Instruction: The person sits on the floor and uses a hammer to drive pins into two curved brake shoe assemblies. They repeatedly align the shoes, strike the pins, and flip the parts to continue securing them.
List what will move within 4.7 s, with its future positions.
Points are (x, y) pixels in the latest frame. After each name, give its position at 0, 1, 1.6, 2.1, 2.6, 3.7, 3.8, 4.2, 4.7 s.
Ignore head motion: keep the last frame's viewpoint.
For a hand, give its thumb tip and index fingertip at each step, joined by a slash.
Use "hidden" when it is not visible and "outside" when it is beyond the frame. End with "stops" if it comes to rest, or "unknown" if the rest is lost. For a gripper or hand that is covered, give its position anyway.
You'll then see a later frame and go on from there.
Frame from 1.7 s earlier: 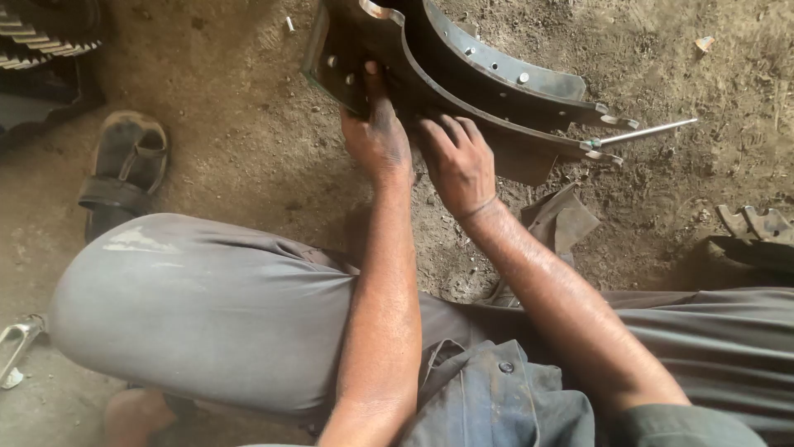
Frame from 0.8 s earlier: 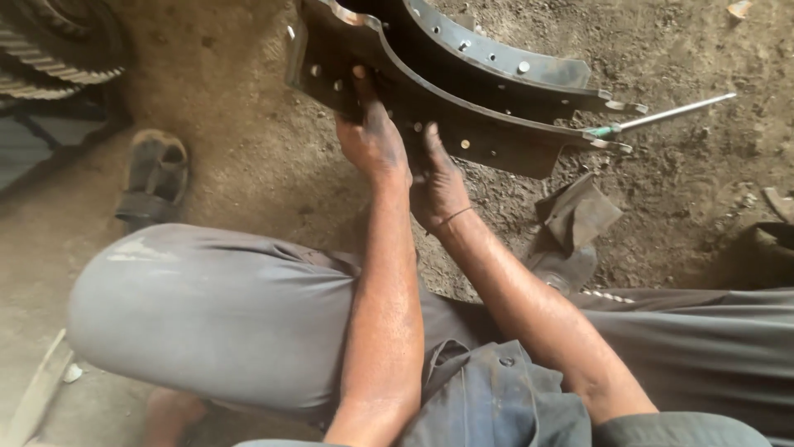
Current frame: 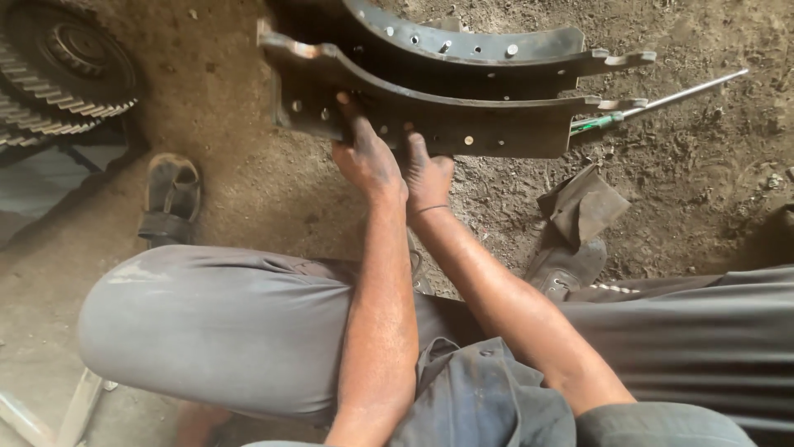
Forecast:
curved metal brake shoe: (428, 77) (427, 83) (421, 82) (421, 84) (427, 83) (406, 83) (406, 82) (407, 81) (425, 79)
left hand: (344, 97)/(353, 95) (344, 94)/(340, 87) (334, 95)/(331, 85) (341, 96)/(344, 94) (337, 104)/(333, 94) (339, 102)/(340, 97) stops
right hand: (416, 133)/(403, 145) (406, 183)/(400, 163) (492, 157)/(500, 151) (481, 168)/(490, 163) (400, 185)/(397, 153) (421, 37)/(434, 26) (428, 42)/(435, 30) (429, 46)/(430, 36) outside

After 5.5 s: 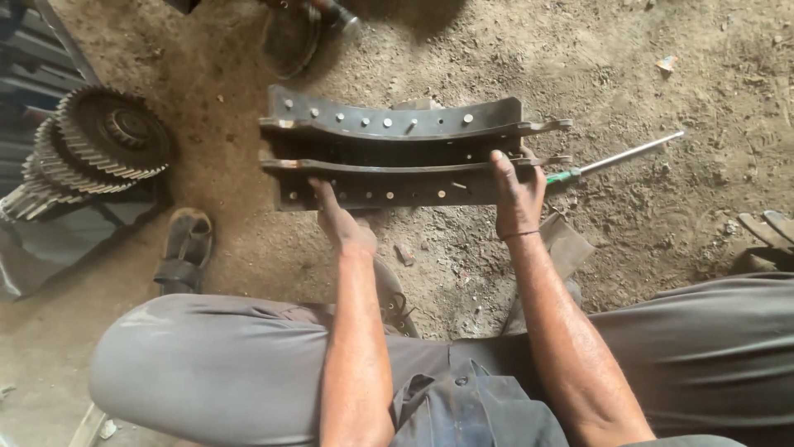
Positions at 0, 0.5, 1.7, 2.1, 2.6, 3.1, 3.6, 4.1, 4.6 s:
curved metal brake shoe: (399, 151) (382, 156) (374, 161) (380, 155) (380, 153) (382, 148) (390, 153) (387, 152) (380, 155)
left hand: (315, 179)/(317, 181) (303, 185)/(308, 184) (294, 185)/(310, 177) (294, 184)/(304, 175) (294, 179)/(306, 171) (299, 184)/(314, 181) (284, 185)/(294, 173) (301, 168)/(272, 158) (295, 167)/(270, 158)
right hand: (497, 153)/(505, 139) (451, 199)/(447, 186) (431, 229)/(436, 222) (369, 241)/(366, 229) (382, 246)/(385, 232) (492, 155)/(506, 128) (479, 151)/(495, 129) (479, 150)/(487, 135) (450, 195)/(472, 168)

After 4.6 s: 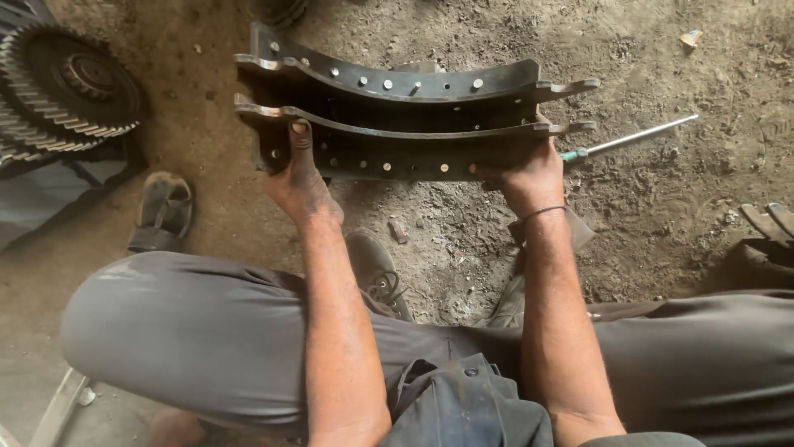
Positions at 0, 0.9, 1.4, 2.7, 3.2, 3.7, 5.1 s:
curved metal brake shoe: (399, 118) (398, 118) (398, 117) (397, 115) (397, 116) (398, 116) (452, 135)
left hand: (305, 124)/(277, 112) (303, 128)/(273, 119) (300, 128)/(278, 118) (303, 131)/(284, 123) (300, 131)/(279, 121) (303, 131)/(275, 124) (321, 254)/(399, 228)
right hand: (471, 168)/(498, 140) (476, 161)/(490, 142) (476, 160)/(498, 135) (477, 160)/(506, 134) (480, 156)/(504, 137) (477, 156)/(504, 135) (540, 72)/(548, 68)

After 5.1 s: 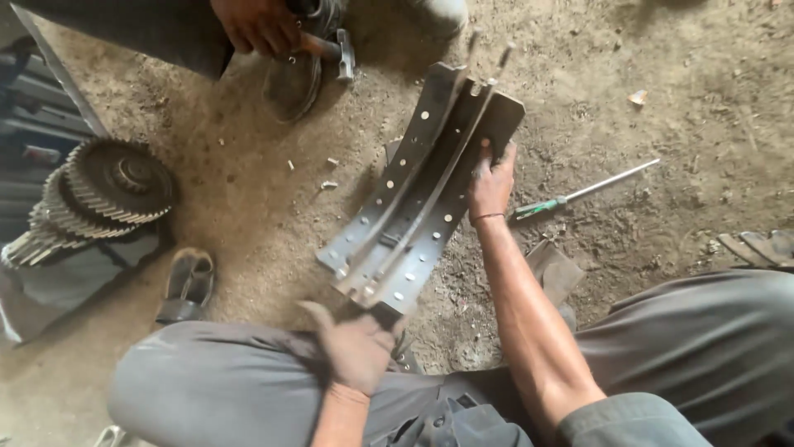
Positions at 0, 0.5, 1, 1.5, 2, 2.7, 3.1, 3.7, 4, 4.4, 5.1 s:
curved metal brake shoe: (424, 192) (429, 194) (431, 223) (401, 311) (401, 328) (398, 326) (420, 320) (418, 322) (421, 316) (410, 313) (383, 287)
left hand: (309, 299)/(378, 274) (333, 244)/(378, 242) (380, 209)/(361, 220) (374, 253)/(380, 245) (373, 250)/(387, 249) (355, 238)/(387, 239) (365, 233)/(394, 242) (352, 232)/(387, 236) (352, 235)/(385, 236) (352, 230)/(384, 234) (302, 248)/(326, 240)
right hand: (488, 138)/(497, 134) (490, 138)/(502, 131) (475, 142)/(482, 130) (408, 202)/(415, 204) (417, 272)/(422, 229) (414, 299)/(404, 283) (461, 236)/(455, 223) (477, 278)/(471, 266) (479, 275)/(472, 255) (491, 298)/(451, 276) (386, 241)/(396, 237)

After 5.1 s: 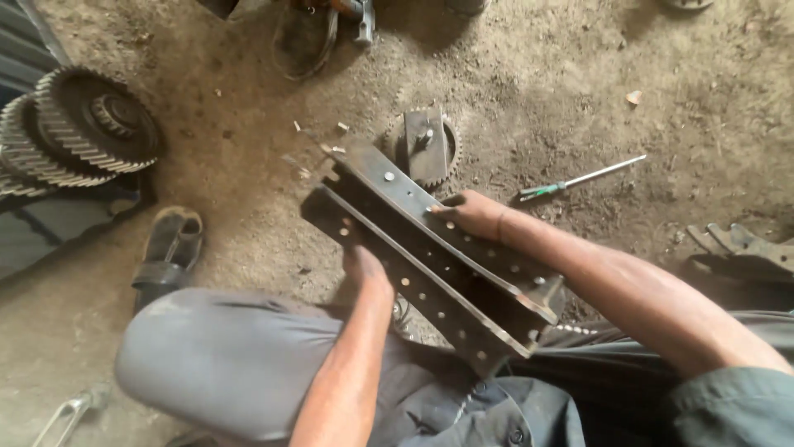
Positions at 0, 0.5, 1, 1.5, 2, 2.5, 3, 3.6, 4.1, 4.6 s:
curved metal brake shoe: (422, 255) (432, 187) (433, 188) (438, 184) (448, 175) (442, 167) stops
left hand: (343, 211)/(359, 207) (350, 181)/(356, 181) (351, 188)/(360, 190) (354, 188)/(366, 189) (323, 190)/(340, 183) (319, 190)/(335, 177) (316, 186)/(334, 177) (317, 183)/(329, 177) (318, 182)/(335, 176) (356, 185)/(344, 189)
right hand: (429, 208)/(432, 206) (424, 149)/(427, 148) (422, 144)/(419, 135) (543, 80)/(538, 70) (545, 164)/(544, 149) (536, 152)/(535, 144) (536, 152)/(534, 143) (539, 155)/(539, 143) (540, 155)/(539, 143) (537, 165)/(554, 137)

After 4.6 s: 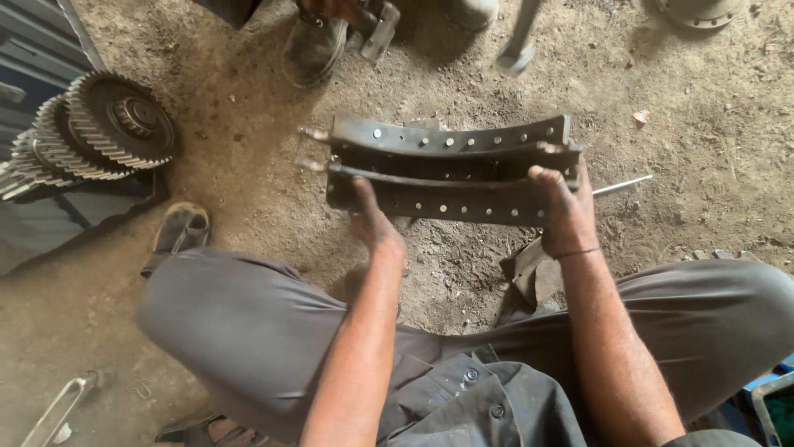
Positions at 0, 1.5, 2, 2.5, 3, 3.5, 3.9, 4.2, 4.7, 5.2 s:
curved metal brake shoe: (447, 170) (420, 177) (415, 174) (412, 177) (414, 177) (412, 179) (401, 180) (399, 172) (400, 169) (405, 164)
left hand: (361, 181)/(350, 186) (402, 176)/(378, 183) (396, 173)/(384, 175) (393, 169)/(378, 181) (396, 169)/(384, 178) (395, 179)/(394, 181) (387, 187)/(363, 177) (387, 173)/(359, 174) (389, 168)/(356, 178) (394, 170)/(384, 177)
right hand: (538, 173)/(558, 147) (435, 151)/(435, 144) (477, 138)/(473, 134) (438, 160)/(421, 154) (443, 155)/(426, 153) (438, 152)/(434, 155) (425, 155)/(422, 150) (427, 145)/(429, 141) (422, 142)/(421, 136) (489, 152)/(514, 119)

